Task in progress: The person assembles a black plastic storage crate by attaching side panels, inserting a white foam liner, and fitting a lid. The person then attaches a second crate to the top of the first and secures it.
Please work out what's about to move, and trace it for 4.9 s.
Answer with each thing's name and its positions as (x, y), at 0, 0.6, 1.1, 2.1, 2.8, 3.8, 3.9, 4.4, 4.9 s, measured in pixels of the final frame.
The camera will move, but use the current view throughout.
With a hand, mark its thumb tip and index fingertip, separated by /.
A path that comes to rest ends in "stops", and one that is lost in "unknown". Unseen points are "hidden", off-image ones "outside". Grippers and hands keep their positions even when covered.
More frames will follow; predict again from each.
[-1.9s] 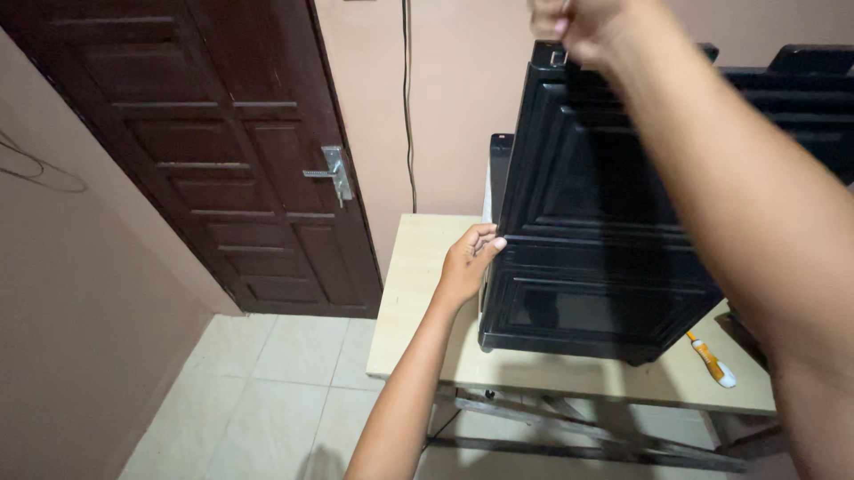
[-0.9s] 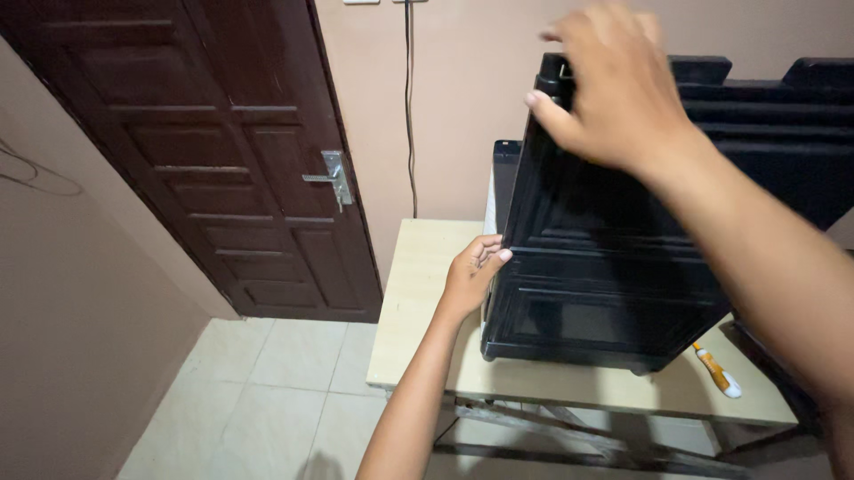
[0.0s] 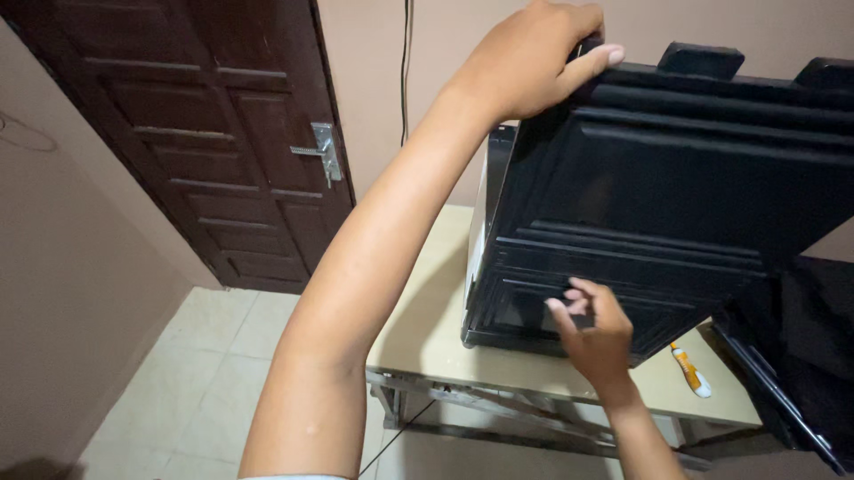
black plastic storage crate: (627, 220) (617, 220) (622, 216) (631, 236) (620, 241) (563, 240) (553, 236) (554, 231) (587, 246)
left hand: (619, 50)/(593, 34) (599, 56)/(568, 62) (513, 185)/(496, 133) (492, 257)/(484, 232) (534, 298)/(472, 261) (637, 332)/(533, 281) (684, 360)/(576, 303) (654, 353)/(610, 314) (571, 349)/(522, 285)
right hand: (553, 303)/(574, 282) (499, 264)/(501, 270) (532, 280)/(517, 280) (735, 289)/(756, 276) (725, 294)/(737, 272) (716, 267)/(736, 246) (707, 238)/(727, 226) (687, 198)/(690, 201) (699, 227)/(709, 233)

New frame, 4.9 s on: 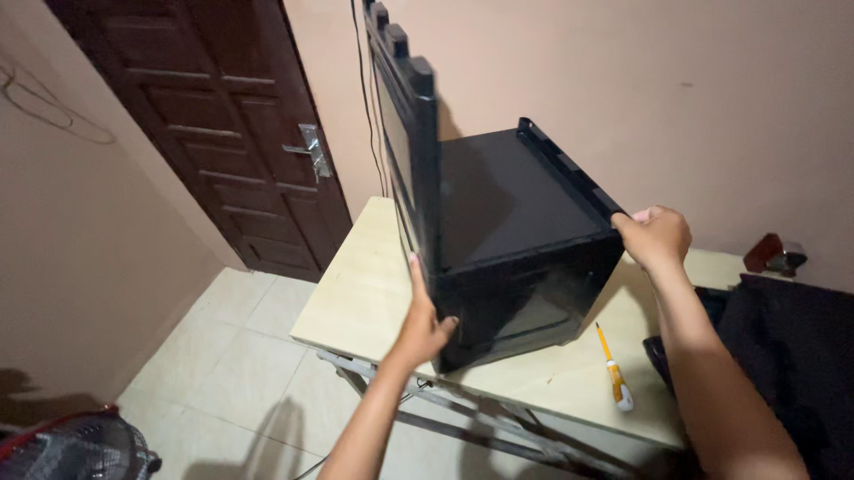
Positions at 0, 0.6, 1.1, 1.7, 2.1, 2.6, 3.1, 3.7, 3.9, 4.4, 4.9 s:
black plastic storage crate: (491, 229) (473, 218) (463, 217) (454, 216) (483, 207) (497, 208) (489, 206) (505, 209) stops
black plastic side panel with tabs: (801, 367) (801, 367) (801, 367) (801, 367) (801, 367) (801, 367) (801, 367) outside outside outside outside
left hand: (455, 319)/(409, 256) (396, 278)/(383, 224) (531, 322)/(509, 265) (517, 298)/(512, 271) (425, 272)/(424, 246) (398, 266)/(401, 239) (420, 267)/(398, 237) stops
right hand: (617, 220)/(633, 227) (562, 280)/(583, 295) (593, 258)/(572, 228) (563, 258)/(562, 235) (503, 281)/(506, 248) (470, 292)/(473, 255) (659, 370)/(698, 360) outside outside outside outside

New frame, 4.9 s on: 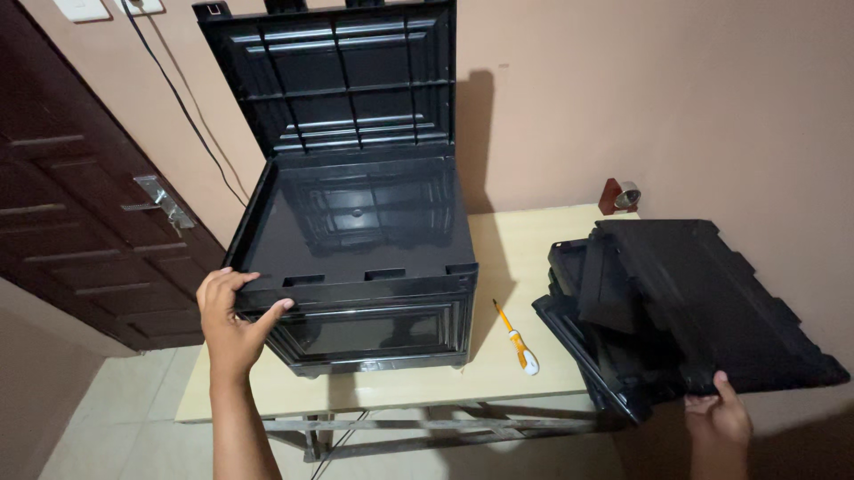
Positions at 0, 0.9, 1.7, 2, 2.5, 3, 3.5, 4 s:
black plastic storage crate: (360, 216) (356, 212) (314, 225) (306, 225) (313, 227) stops
black plastic side panel with tabs: (707, 307) (730, 299) (594, 273) (552, 266) (541, 247) (564, 256) (550, 260) (362, 263)
left hand: (289, 302)/(253, 279) (292, 299)/(257, 275) (273, 307)/(239, 278) (269, 313)/(236, 278) (266, 313)/(234, 281) (268, 318)/(236, 290) (266, 313)/(231, 282) (247, 274)/(246, 237)
right hand: (719, 360)/(707, 362) (721, 415)/(716, 394) (617, 442)/(641, 387) (590, 435)/(608, 389) (594, 417)/(604, 375) (619, 412)/(628, 372) (600, 406)/(612, 358) (527, 338)/(519, 302)

